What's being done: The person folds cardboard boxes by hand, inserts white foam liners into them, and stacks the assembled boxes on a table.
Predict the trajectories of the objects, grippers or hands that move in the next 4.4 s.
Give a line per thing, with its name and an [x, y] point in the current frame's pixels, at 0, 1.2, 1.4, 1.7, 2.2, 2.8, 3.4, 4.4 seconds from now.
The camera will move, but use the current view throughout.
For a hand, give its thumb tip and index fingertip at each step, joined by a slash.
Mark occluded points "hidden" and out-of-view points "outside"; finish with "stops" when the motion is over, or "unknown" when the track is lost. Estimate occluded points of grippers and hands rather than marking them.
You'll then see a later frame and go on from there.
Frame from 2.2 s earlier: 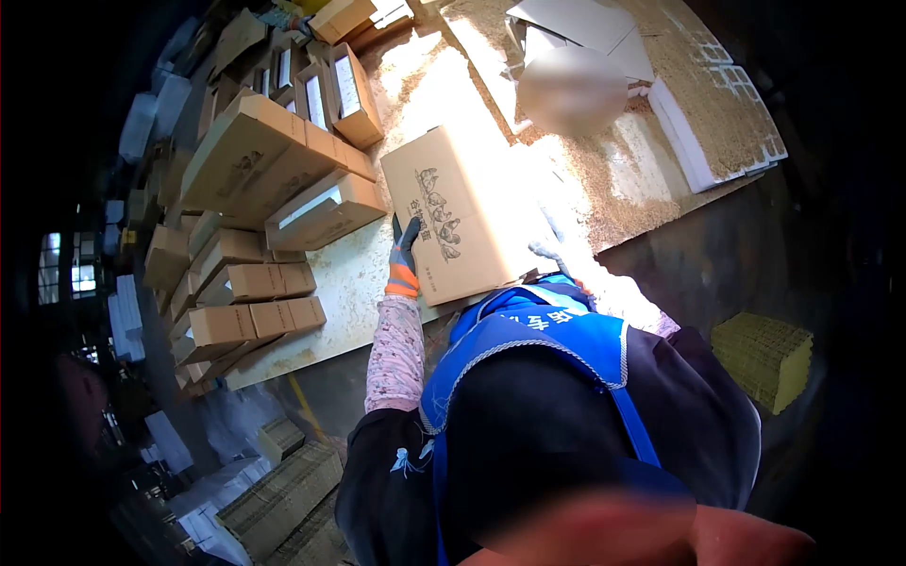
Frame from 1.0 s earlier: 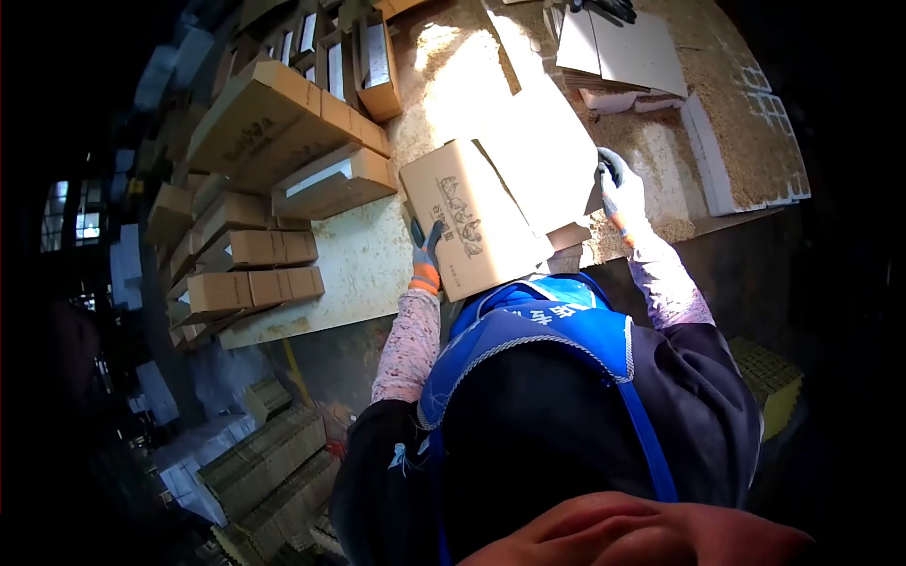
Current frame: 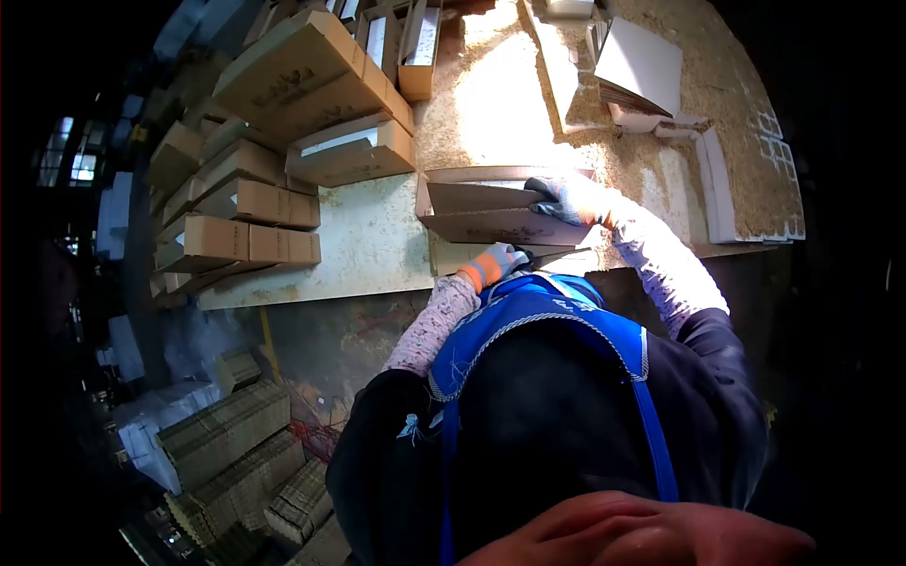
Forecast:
printed brown cardboard box: [503, 209] [508, 222] [499, 228] [481, 226] [461, 178] [403, 132] [309, 136] [325, 157]
white foam liner: hidden hidden hidden [542, 218] [502, 162] [426, 110] [311, 106] [309, 148]
thin cardboard sheet: [488, 195] [521, 220] [493, 221] [475, 221] [477, 183] [420, 139] [296, 131] [318, 162]
left hand: [525, 263]/[527, 255] [482, 222]/[470, 205] [429, 211]/[433, 214] [439, 222]/[435, 207] [338, 176]/[337, 153] [311, 160]/[302, 162] [314, 174]/[305, 164] [319, 196]/[318, 183]
right hand: [541, 208]/[531, 191] [565, 221]/[582, 200] [568, 221]/[570, 215] [586, 222]/[585, 206] [523, 213]/[532, 191] [452, 157]/[457, 127] [374, 98]/[372, 98] [404, 119]/[402, 122]

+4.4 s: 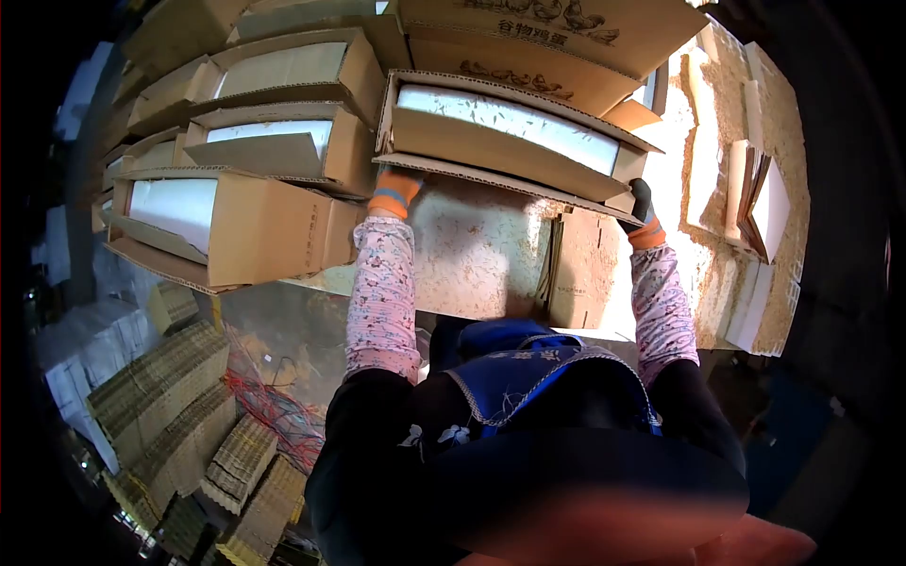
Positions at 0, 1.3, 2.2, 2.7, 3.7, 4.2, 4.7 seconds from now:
printed brown cardboard box: [510, 144] [503, 119] [497, 100] stops
printed brown cardboard box: hidden hidden [632, 289] [691, 332] [688, 325] [684, 308] [658, 286]
white foam liner: [510, 125] [401, 75] [593, 113] stops
thin cardboard sheet: [503, 150] [504, 84] hidden hidden hidden hidden hidden
left hand: [425, 169]/[425, 147] [455, 157]/[402, 125] [601, 351]/[563, 320] [634, 339]/[609, 331] [665, 310]/[681, 283] [652, 333]/[687, 298] [646, 285]/[638, 263]
right hand: [641, 173]/[614, 158] [619, 137]/[583, 129] [686, 300]/[707, 283] [746, 310]/[746, 305] [714, 341]/[716, 325] [759, 342]/[749, 351] [720, 336]/[731, 327]

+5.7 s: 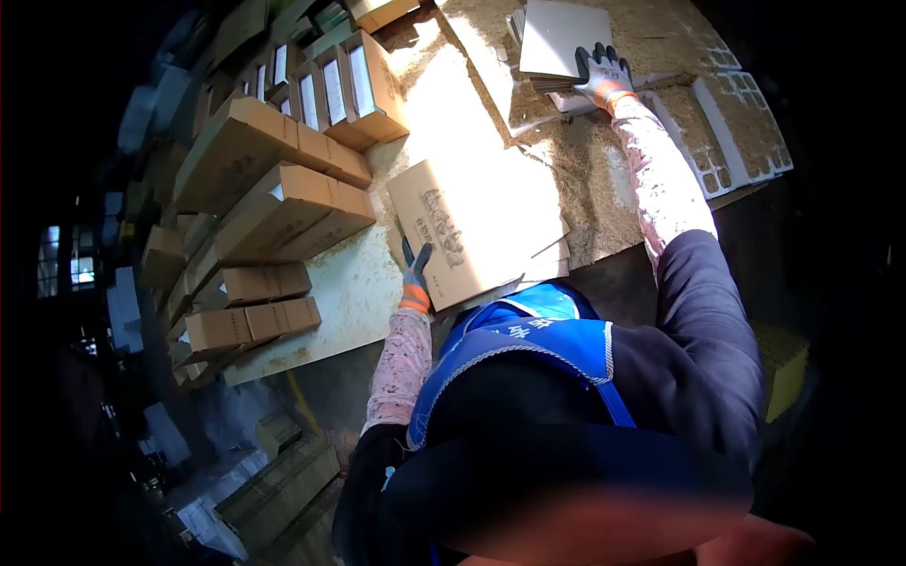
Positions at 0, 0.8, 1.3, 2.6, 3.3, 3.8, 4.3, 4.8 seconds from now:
printed brown cardboard box: [456, 226] [460, 229] [459, 230] [459, 232] [455, 243] [464, 249] [474, 250] [451, 257]
white foam liner: hidden hidden hidden hidden [405, 223] [402, 253] [447, 229] [495, 225]
thin cardboard sheet: [565, 40] [568, 51] [620, 50] [508, 192] [456, 222] [483, 240] [473, 242] [467, 247]
left hand: [428, 249]/[423, 234] [429, 249]/[431, 239] [431, 250]/[428, 239] [438, 257]/[435, 248] [444, 243]/[431, 237] [477, 255]/[460, 240] [394, 237]/[385, 228] [392, 270]/[397, 246]
right hand: [577, 77]/[578, 44] [603, 71]/[617, 73] [650, 71]/[663, 64] [504, 204]/[505, 189] [461, 226]/[476, 209] [485, 234]/[482, 223] [518, 222]/[530, 195] [543, 238]/[560, 217]

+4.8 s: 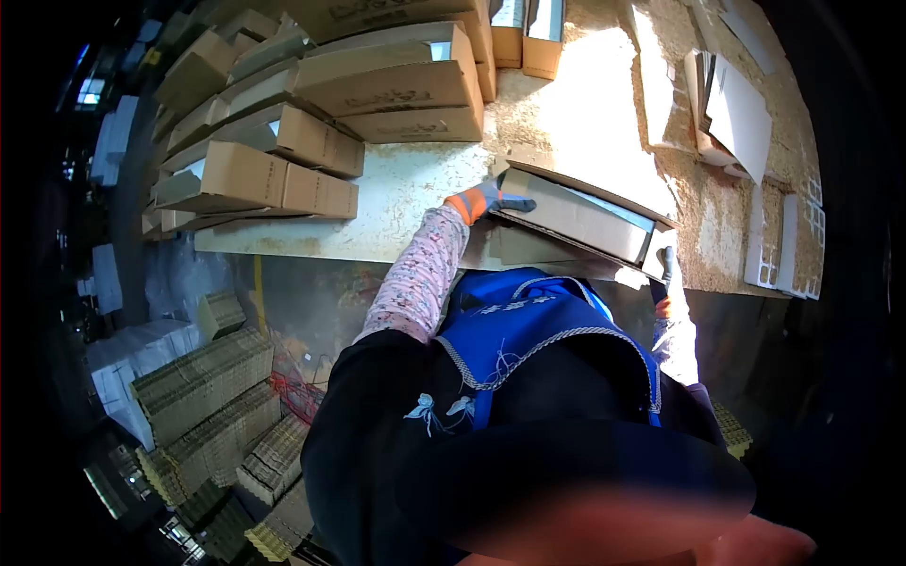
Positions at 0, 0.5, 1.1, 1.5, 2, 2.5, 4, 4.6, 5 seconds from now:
printed brown cardboard box: [580, 222] [615, 150] [443, 23] [380, 30] [378, 35] [375, 40] [364, 31] stops
printed brown cardboard box: hidden hidden hidden hidden hidden hidden [596, 211] [644, 229] [637, 219]
white foam liner: [623, 215] [651, 129] hidden hidden hidden hidden hidden hidden hidden
thin cardboard sheet: [578, 218] [639, 139] [439, 13] outside outside [350, 6] hidden hidden hidden
left hand: [536, 206]/[531, 182] [378, 100]/[365, 80] [356, 102]/[343, 81] [354, 97]/[335, 74] [323, 97]/[288, 89] [331, 91]/[296, 91] [540, 256]/[497, 238] [555, 211]/[527, 222] [616, 279]/[616, 238]
right hand: [659, 250]/[669, 237] [698, 229]/[666, 195] [568, 34]/[528, 26] [451, 18]/[448, 23] [450, 49]/[452, 25] [450, 22]/[456, 9] [662, 239]/[672, 221] [718, 214]/[714, 183] [688, 236]/[694, 211]

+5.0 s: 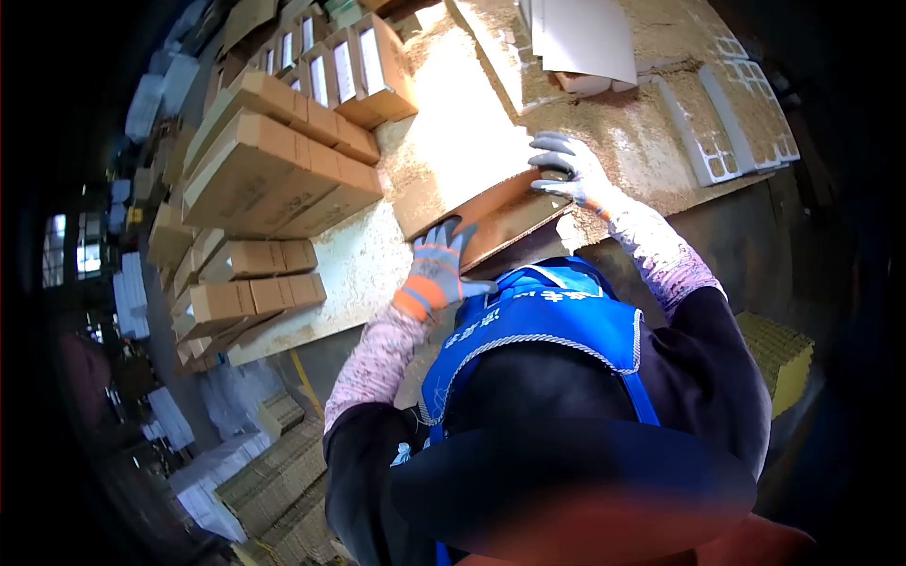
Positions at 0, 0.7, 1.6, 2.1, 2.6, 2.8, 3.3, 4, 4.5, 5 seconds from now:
printed brown cardboard box: [474, 205] [500, 201] [450, 203] [446, 201] [472, 206] [473, 205] [475, 203] [477, 203] [456, 199] [457, 216]
white foam liner: [697, 130] [697, 130] [601, 181] [519, 188] [532, 185] hidden hidden hidden hidden [421, 212]
thin cardboard sheet: [589, 38] [589, 38] [589, 38] [589, 38] [589, 38] [589, 38] [614, 23] [530, 164] [478, 165] [458, 218]
left hand: [484, 266]/[470, 230] [483, 258]/[489, 211] [412, 223]/[416, 211] [413, 223]/[419, 211] [447, 225]/[433, 214] [449, 222]/[431, 211] [447, 223]/[431, 212] [449, 225]/[431, 214] [466, 241]/[451, 223] [455, 235]/[442, 225]
right hand: [540, 188]/[532, 161] [720, 164]/[745, 186] [624, 238]/[629, 213] [558, 222]/[557, 184] [531, 224]/[534, 194] [608, 62]/[645, 58] [639, 32]/[653, 29] [552, 174]/[555, 151] [499, 173]/[495, 149] [473, 212]/[476, 200]

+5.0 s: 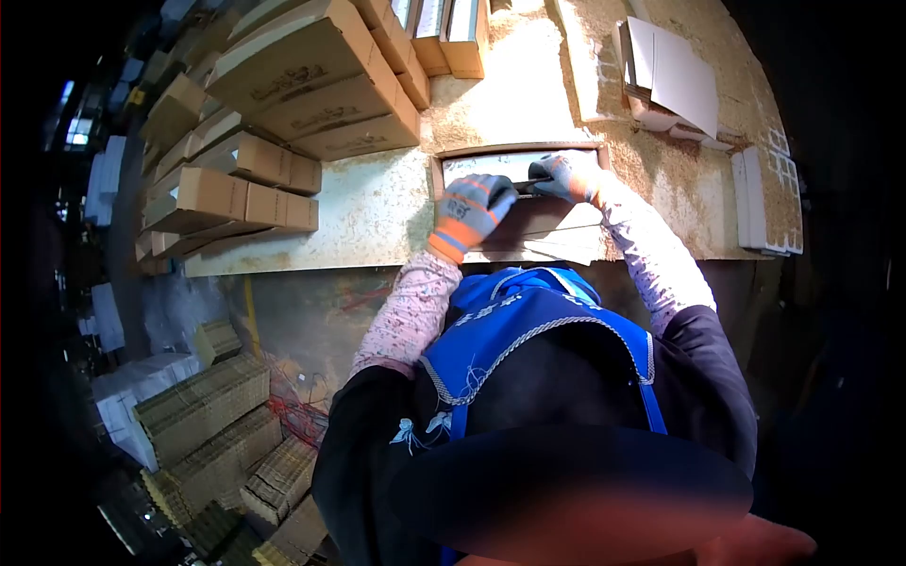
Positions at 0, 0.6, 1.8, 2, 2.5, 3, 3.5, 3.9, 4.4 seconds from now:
printed brown cardboard box: [518, 187] [519, 181] [474, 174] [389, 170] [353, 164] [359, 172] stops
printed brown cardboard box: hidden hidden hidden hidden [490, 207] [525, 188] [568, 194] [559, 192] [538, 192]
stack of flat cardboard boxes: [531, 235] [531, 235] [531, 235] [531, 235] [531, 235] [521, 209] [555, 215] [550, 220] [539, 222]
white foam liner: [488, 168] [567, 159] [463, 151] [373, 154] [343, 152] [351, 162] stops
thin cardboard sheet: [524, 188] [525, 185] [473, 174] [381, 173] [350, 168] [351, 178] stops
left hand: [517, 203]/[505, 189] [516, 178]/[515, 146] [421, 186]/[427, 173] [333, 188]/[345, 183] [457, 223]/[435, 198] [478, 224]/[437, 202] [520, 206]/[488, 198] [485, 182]/[485, 187] [465, 181]/[465, 188]
right hand: [535, 189]/[539, 179] [540, 173]/[543, 167] [558, 186]/[553, 158] [411, 145]/[440, 134] [385, 142]/[416, 130] [492, 154]/[500, 145] [646, 218]/[657, 194] [654, 228]/[666, 219] [645, 218]/[645, 211]

